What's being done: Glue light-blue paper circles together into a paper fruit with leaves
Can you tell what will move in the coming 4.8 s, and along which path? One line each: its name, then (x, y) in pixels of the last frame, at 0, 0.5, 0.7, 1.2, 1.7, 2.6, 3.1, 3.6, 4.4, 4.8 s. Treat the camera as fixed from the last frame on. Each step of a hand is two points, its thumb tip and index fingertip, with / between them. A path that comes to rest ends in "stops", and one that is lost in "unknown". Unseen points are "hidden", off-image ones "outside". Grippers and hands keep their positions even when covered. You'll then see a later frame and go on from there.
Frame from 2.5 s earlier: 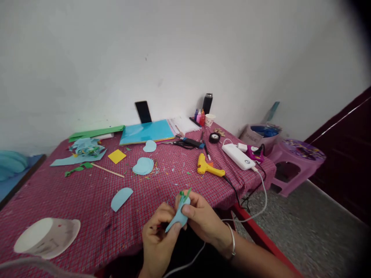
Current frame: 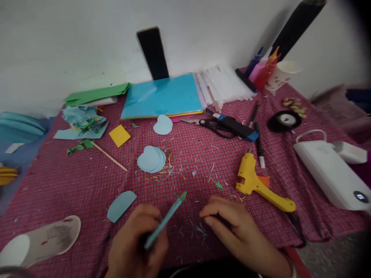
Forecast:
light-blue paper fruit with green leaf: (166, 219) (178, 213) (180, 208) (176, 205) (176, 205) (176, 205) (176, 205) (176, 205) (178, 201) (180, 201)
light-blue paper cutout: (121, 205) (121, 205) (121, 205) (124, 203) (149, 218) outside (179, 261) (178, 260) (181, 242) (181, 242)
yellow hot glue gun: (257, 184) (257, 184) (257, 184) (257, 184) (257, 184) (257, 184) (257, 184) (257, 184) (254, 179) (303, 196)
red pencil: hidden (166, 205) (171, 199) (114, 224) hidden hidden hidden hidden (168, 264) (151, 258)
left hand: (160, 227)/(163, 223) (175, 209)/(188, 194) (173, 202)/(184, 186) (121, 211)/(115, 199) (135, 237)/(138, 240) outside (166, 253)/(165, 264) (154, 232)/(164, 221) (158, 251)/(180, 238) (163, 257)/(178, 253)
right hand: (205, 217)/(203, 224) (204, 217)/(208, 226) (208, 214)/(207, 221) (213, 213)/(214, 223) (195, 226)/(189, 224) outside (191, 277)/(196, 277) (186, 266)/(197, 264) (255, 192)/(254, 173) (295, 218)/(254, 202)

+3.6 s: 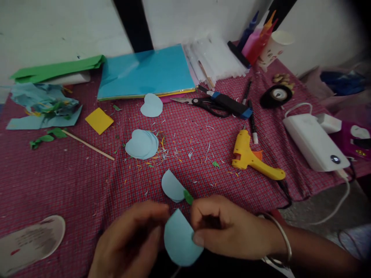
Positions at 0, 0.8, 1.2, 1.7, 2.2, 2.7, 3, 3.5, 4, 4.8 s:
light-blue paper cutout: (181, 239) (183, 222) stops
yellow hot glue gun: (251, 158) (249, 155) (305, 160) (202, 183) (203, 185) (204, 192) (204, 188) (212, 188) (213, 179) (201, 170)
red pencil: hidden (171, 244) (152, 242) stops
left hand: (154, 218)/(164, 205) (159, 235)/(181, 219) (165, 239)/(180, 233) (170, 231)/(180, 233) (171, 229)/(181, 232) (172, 230)/(182, 225) (173, 229)/(181, 227) (172, 229)/(181, 227) (171, 229)/(181, 227) (165, 230)/(181, 226)
right hand: (192, 244)/(203, 240) (249, 167)/(249, 150) (295, 182)/(253, 174) (207, 200)/(201, 191) (207, 200)/(199, 191) (211, 207)/(201, 196) (210, 201)/(205, 195) (217, 199)/(207, 190) (217, 192)/(222, 193) (206, 184)/(205, 182)

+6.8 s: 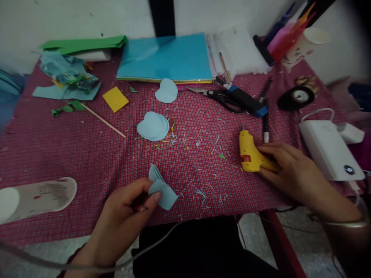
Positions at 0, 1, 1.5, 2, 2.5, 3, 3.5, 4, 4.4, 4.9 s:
light-blue paper fruit with green leaf: (157, 175) (157, 175) (157, 175) (157, 175) (157, 175) (157, 175) (157, 175) (157, 175) (178, 175) (177, 175)
light-blue paper cutout: (164, 195) (171, 178) (174, 209) (168, 178) (169, 178) (170, 177) (172, 176) stops
red pencil: (137, 208) (146, 168) (149, 165) (151, 163) (153, 162) (152, 164) (154, 165) (156, 165) stops
left hand: (158, 194)/(160, 203) (170, 173)/(159, 187) unknown
right hand: (256, 164)/(256, 149) (201, 194)/(193, 189) (183, 204)/(198, 217) (190, 199)/(192, 208) (194, 189)/(196, 198) (206, 184)/(204, 192) (201, 182)/(196, 187) (199, 181)/(197, 187) (199, 184)/(182, 182) (196, 185)/(180, 182)

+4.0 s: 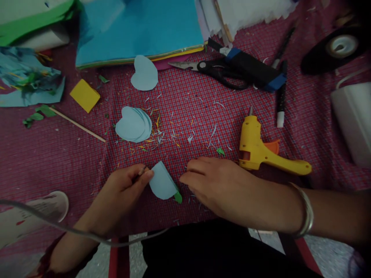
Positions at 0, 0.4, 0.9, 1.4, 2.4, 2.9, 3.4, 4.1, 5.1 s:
light-blue paper fruit with green leaf: (170, 185) (166, 184) (165, 183) (166, 182) (158, 178) (162, 180) (164, 182) (151, 208) (153, 170)
red pencil: (141, 173) (142, 175) (143, 175) (143, 177) (143, 218) (142, 218) (152, 181) (85, 211) (95, 179)
left hand: (156, 171)/(148, 186) (156, 172)/(148, 188) (157, 171)/(148, 188) (158, 173)/(146, 190) (162, 216)/(172, 195) (146, 206)/(161, 191) (160, 183)/(159, 169) (145, 200)/(134, 177) (134, 164)/(137, 154)
right hand: (191, 187)/(191, 192) (193, 189)/(173, 188) (190, 189)/(172, 188) (191, 188)/(175, 186) (178, 190)/(161, 185) (180, 190)/(163, 181) (188, 173)/(169, 178) (172, 228)/(162, 197) (170, 160)/(171, 170)

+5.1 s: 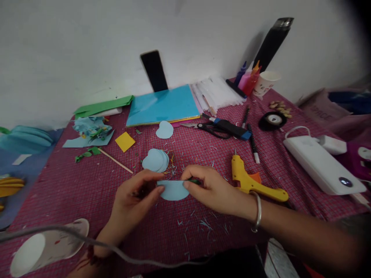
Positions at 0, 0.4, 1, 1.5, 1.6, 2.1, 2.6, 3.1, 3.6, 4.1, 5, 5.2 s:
light-blue paper fruit with green leaf: (174, 190) (182, 193) (172, 197) (172, 197) (172, 197) (172, 197) (172, 197) (172, 197) (172, 197) (173, 192) (176, 193) (176, 193)
light-blue paper cutout: (165, 130) (165, 130) (165, 130) (165, 130) (165, 130) (158, 132) (149, 192) (158, 216) hidden hidden hidden hidden
yellow hot glue gun: (249, 181) (249, 181) (249, 181) (249, 181) (249, 181) (249, 181) (249, 181) (249, 181) (244, 177) (217, 182) (208, 182) (209, 183)
red pencil: (138, 194) (171, 210) (174, 184) (143, 194) (143, 192) (134, 191) (121, 190) (124, 222) (162, 226) (174, 252) hidden hidden
left hand: (161, 186)/(164, 178) (170, 194)/(172, 195) (172, 187)/(176, 188) (143, 186)/(154, 172) (143, 185)/(154, 171) (129, 175)/(136, 168) (144, 188)/(143, 178) (154, 210)/(148, 199) (161, 216)/(167, 219) (174, 231)/(181, 229) (174, 233)/(182, 236) (176, 233)/(182, 236)
right hand: (186, 183)/(186, 190) (189, 184)/(190, 191) (190, 186)/(192, 192) (166, 152)/(163, 154) (168, 138)/(166, 137) (158, 135)/(157, 135) (161, 197)/(150, 192) (171, 224)/(179, 226) (250, 188)/(244, 171) (213, 199)/(208, 196) (206, 196)/(206, 193) (206, 195)/(208, 194)

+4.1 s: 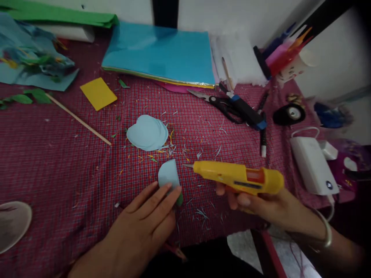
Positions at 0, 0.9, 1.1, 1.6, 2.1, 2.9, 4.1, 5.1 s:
yellow hot glue gun: (241, 178) (222, 177) (223, 177) (222, 175) (228, 189) (249, 198) (203, 178) (207, 182)
red pencil: (165, 246) hidden hidden hidden (166, 244) (157, 252) (141, 231) (146, 227)
left hand: (167, 221)/(174, 218) (166, 222)/(173, 223) (168, 223)/(174, 223) (171, 219)/(176, 215) (160, 223)/(172, 215) (149, 221)/(165, 213) (134, 223)/(143, 242) (138, 220)/(146, 235)
right hand: (228, 196)/(219, 190) (214, 187)/(213, 184) (214, 187)/(214, 185) (213, 184)/(213, 184) (219, 199)/(221, 197) (232, 209)/(231, 198) (208, 200)/(206, 191) (215, 195)/(210, 201)

